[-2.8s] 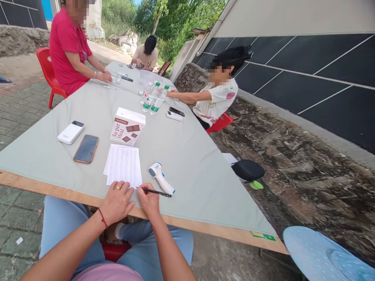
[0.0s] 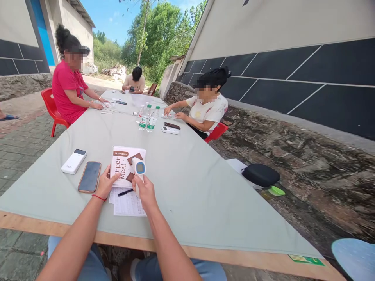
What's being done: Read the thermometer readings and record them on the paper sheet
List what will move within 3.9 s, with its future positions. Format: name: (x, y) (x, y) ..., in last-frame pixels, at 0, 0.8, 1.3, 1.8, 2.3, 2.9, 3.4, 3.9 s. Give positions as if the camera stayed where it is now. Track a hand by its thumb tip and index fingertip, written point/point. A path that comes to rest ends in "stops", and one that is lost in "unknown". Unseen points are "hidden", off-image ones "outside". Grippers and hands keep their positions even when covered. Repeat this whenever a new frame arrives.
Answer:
black pen: (127, 192) (127, 192) (127, 192) (127, 192) (132, 189) (173, 217) (169, 219) (169, 219)
white and blue infrared thermometer: (139, 173) (149, 179) (176, 204) (187, 214) (185, 211) stops
white and brown Super Meal box: (127, 166) (129, 167) (121, 154) (128, 149) (132, 153) stops
left hand: (122, 173)/(118, 166) (122, 176)/(119, 166) (116, 163)/(112, 158) (122, 161)/(111, 151) (136, 212)/(129, 180) (139, 215)/(143, 218) (140, 216)/(145, 215) (141, 216)/(146, 214)
right hand: (135, 175)/(134, 181) (142, 186)/(139, 185) (172, 217)/(171, 199) (162, 198)/(159, 188) (142, 188)/(139, 190) (153, 213)/(152, 212) (151, 217)/(151, 219) (151, 217)/(151, 219)

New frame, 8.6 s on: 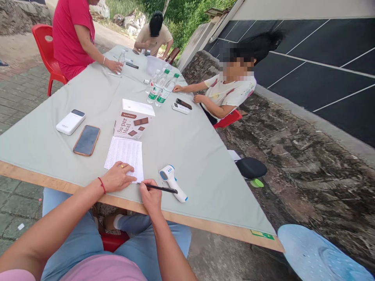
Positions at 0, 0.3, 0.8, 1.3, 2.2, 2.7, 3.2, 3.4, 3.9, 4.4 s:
black pen: (159, 188) (158, 187) (166, 190) (125, 147) (145, 134) stops
white and blue infrared thermometer: (172, 183) (172, 183) (172, 183) (172, 183) (168, 146) (146, 135) (149, 134) (149, 134) (151, 132) (173, 141)
white and brown Super Meal box: (134, 119) (134, 119) (134, 119) (134, 119) (128, 116) (132, 119) (137, 122) (136, 123) (134, 122) (125, 117)
left hand: (131, 181)/(136, 181) (131, 182)/(136, 181) (128, 180)/(132, 176) (120, 179)/(122, 168) (123, 125)/(111, 114) unknown
right hand: (142, 184)/(142, 185) (142, 184)/(141, 185) (154, 174)/(151, 170) (132, 153)/(128, 153) (161, 147)/(156, 147) (135, 139)/(134, 142) (139, 137)/(136, 139) (139, 137)/(136, 139) (140, 137)/(139, 140) (154, 149)/(150, 150)

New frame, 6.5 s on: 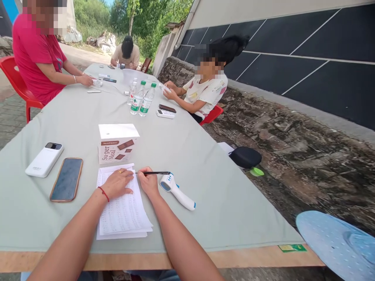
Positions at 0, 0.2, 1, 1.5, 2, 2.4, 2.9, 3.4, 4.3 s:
black pen: (154, 173) (154, 173) (147, 181) (156, 174) (152, 175) stops
left hand: (131, 193)/(134, 184) (131, 192)/(135, 184) (127, 185)/(127, 176) (125, 188)/(129, 179) (125, 188)/(131, 183) stops

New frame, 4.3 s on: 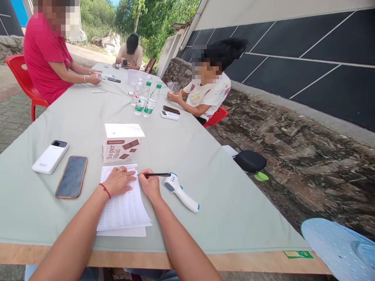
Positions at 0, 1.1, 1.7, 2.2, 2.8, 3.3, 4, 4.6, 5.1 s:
black pen: (155, 174) (138, 184) (149, 178) stops
white and blue infrared thermometer: (180, 193) (180, 193) (156, 169) (138, 157) (142, 158) (144, 159) (144, 159) (183, 181) (175, 181)
white and brown Super Meal box: (123, 143) (123, 143) (119, 143) (122, 145) (124, 147) (126, 147) (125, 147) (110, 138) (112, 138)
right hand: (141, 175)/(140, 176) (154, 180)/(146, 168) (153, 174)/(155, 167) (130, 163)/(129, 164) (131, 165)/(130, 168) (133, 165)/(131, 170) (133, 166)/(132, 171) (155, 189)/(145, 198) (172, 186)/(175, 180)

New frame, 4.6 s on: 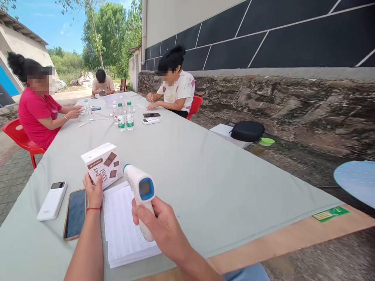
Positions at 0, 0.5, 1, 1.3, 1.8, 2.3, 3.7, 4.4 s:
black pen: (144, 194) (144, 194) (143, 203) (141, 200) (148, 184) (151, 185) stops
white and blue infrared thermometer: (142, 194) (174, 186) (182, 191) stops
left hand: (100, 176)/(93, 171) (104, 179)/(98, 181) (135, 198)/(136, 193) (136, 199)/(138, 194) (136, 198)/(138, 193) (137, 199)/(140, 194) stops
right hand: (136, 206)/(137, 215) (177, 191)/(178, 184) (153, 190)/(144, 191) (157, 193)/(151, 194) (146, 184)/(145, 183) (144, 190)/(144, 190) stops

